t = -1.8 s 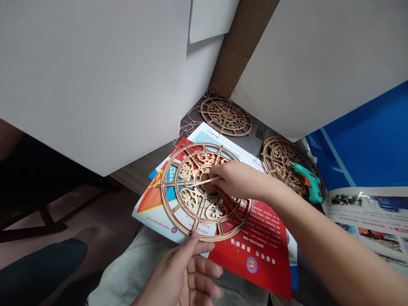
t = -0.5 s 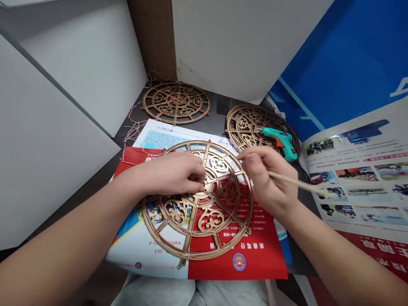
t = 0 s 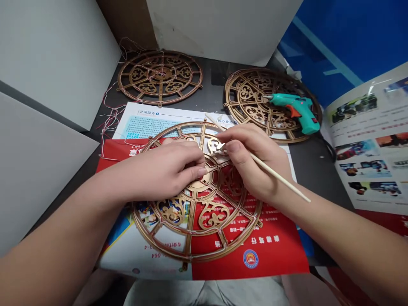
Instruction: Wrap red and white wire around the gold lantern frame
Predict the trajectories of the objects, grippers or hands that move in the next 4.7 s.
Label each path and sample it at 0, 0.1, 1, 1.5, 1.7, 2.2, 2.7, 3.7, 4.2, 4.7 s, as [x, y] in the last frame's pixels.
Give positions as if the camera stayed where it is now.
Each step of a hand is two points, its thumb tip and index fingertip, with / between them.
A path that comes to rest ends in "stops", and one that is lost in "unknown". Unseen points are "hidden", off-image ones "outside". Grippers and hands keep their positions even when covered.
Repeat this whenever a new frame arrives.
round gold lantern frame: [198, 184] [198, 183] [202, 181] [201, 178] [202, 177] stops
thin wooden stick: [259, 160] [261, 162] [268, 159] [270, 160] [265, 160] [239, 176] [236, 180] stops
red and white wire: [215, 166] [215, 165] [217, 157] [218, 162] [217, 161] hidden hidden hidden hidden hidden
left hand: [207, 170]/[196, 177] [208, 169]/[195, 176] [216, 154]/[208, 157] [206, 176]/[185, 182] [204, 171]/[181, 180] [206, 168]/[187, 179] [210, 168]/[195, 182] [212, 167]/[194, 181] [213, 167]/[195, 179] [212, 165]/[198, 177]
right hand: [229, 146]/[217, 140] [228, 143]/[217, 142] [232, 140]/[221, 141] [231, 140]/[221, 141] [228, 142]/[218, 144] [210, 203]/[214, 170] [207, 201]/[214, 171] stops

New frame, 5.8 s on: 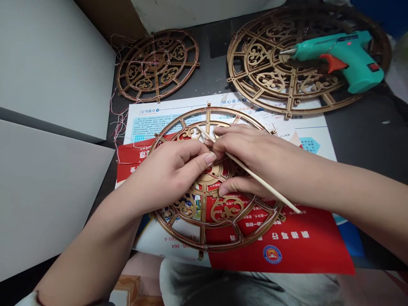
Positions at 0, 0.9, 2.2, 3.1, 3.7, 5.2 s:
round gold lantern frame: [209, 168] [209, 168] [209, 168] [209, 171] [210, 174] [199, 174]
thin wooden stick: [249, 171] [248, 171] [249, 171] [300, 139] [298, 148] [298, 185]
red and white wire: hidden hidden hidden [221, 152] [226, 157] [239, 147]
left hand: [217, 158]/[203, 174] [218, 156]/[206, 173] [221, 156]/[206, 173] [209, 157]/[194, 172] [223, 164]/[204, 176] [221, 163]/[212, 173]
right hand: [214, 195]/[219, 163] [213, 194]/[221, 164] [215, 194]/[219, 164] [239, 138]/[248, 126] [238, 136]/[245, 131] [257, 187]/[268, 191]

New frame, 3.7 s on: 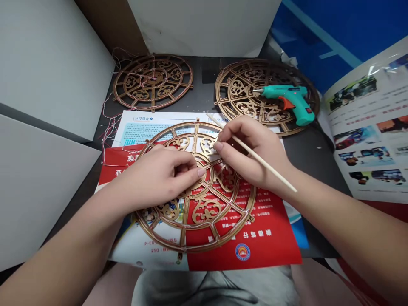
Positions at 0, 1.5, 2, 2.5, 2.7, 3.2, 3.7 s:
round gold lantern frame: [194, 178] [185, 178] [183, 176] [184, 172] stops
thin wooden stick: [260, 160] [257, 186] [247, 178] [240, 173] stops
red and white wire: [209, 164] [221, 158] [218, 159] [220, 160] stops
left hand: [207, 170]/[190, 181] [205, 170]/[196, 179] [204, 171]/[198, 181] [205, 177]/[203, 180] [203, 179]/[208, 178] [206, 173]/[211, 176] [211, 182]/[210, 184]
right hand: [219, 148]/[224, 144] [231, 188]/[238, 191] unknown

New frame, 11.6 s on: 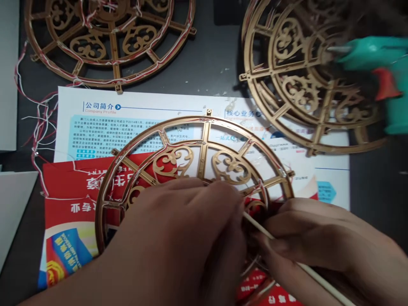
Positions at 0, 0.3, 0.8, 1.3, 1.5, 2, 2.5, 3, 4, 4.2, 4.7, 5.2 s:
round gold lantern frame: [198, 217] [190, 218] [189, 203] [189, 189] [188, 177] [185, 184] [181, 182] [177, 180] [179, 180] stops
thin wooden stick: [295, 259] hidden hidden outside [293, 299] [365, 281] [297, 256] [296, 256] [300, 256] [300, 257] [300, 256] [299, 253]
red and white wire: [253, 190] [256, 199] [260, 199] [250, 204] [240, 199] [239, 198] [239, 197] [238, 195] [247, 197] [248, 197] [249, 201] [250, 201]
left hand: [238, 216]/[235, 237] [238, 208]/[208, 234] [245, 211]/[216, 211] [234, 216]/[210, 210] [223, 211]/[203, 203] [230, 218]/[211, 204] [230, 212]/[206, 212] [231, 202]/[209, 206] [240, 205]/[224, 221] [241, 207]/[228, 222] [244, 206]/[227, 223] [247, 208]/[237, 227]

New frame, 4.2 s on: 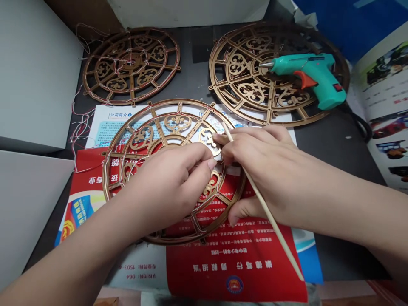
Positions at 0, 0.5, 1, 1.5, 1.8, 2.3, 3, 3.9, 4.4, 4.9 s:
thin wooden stick: [263, 201] [263, 201] [263, 200] [272, 200] [337, 177] [296, 204] [305, 195] [318, 203] [292, 170] [301, 170]
red and white wire: [219, 161] [219, 162] [219, 162] [216, 161] [224, 154] [222, 144] [191, 123] [224, 146] [226, 143] [195, 95]
left hand: [211, 163]/[204, 179] [212, 162]/[203, 178] [212, 160]/[208, 176] [209, 155]/[201, 170] [213, 145]/[207, 158] [220, 143]/[216, 149] [208, 126]/[206, 106] [222, 157]/[226, 159] [223, 158]/[229, 152] [224, 159]/[231, 151]
right hand: [226, 207]/[232, 170] [225, 208]/[232, 169] [228, 212]/[233, 169] [224, 213]/[235, 167] [251, 151]/[263, 143] [232, 155]/[235, 147] [235, 151]/[236, 142] [233, 148]/[249, 137] [243, 149]/[253, 135] [240, 145]/[263, 133]

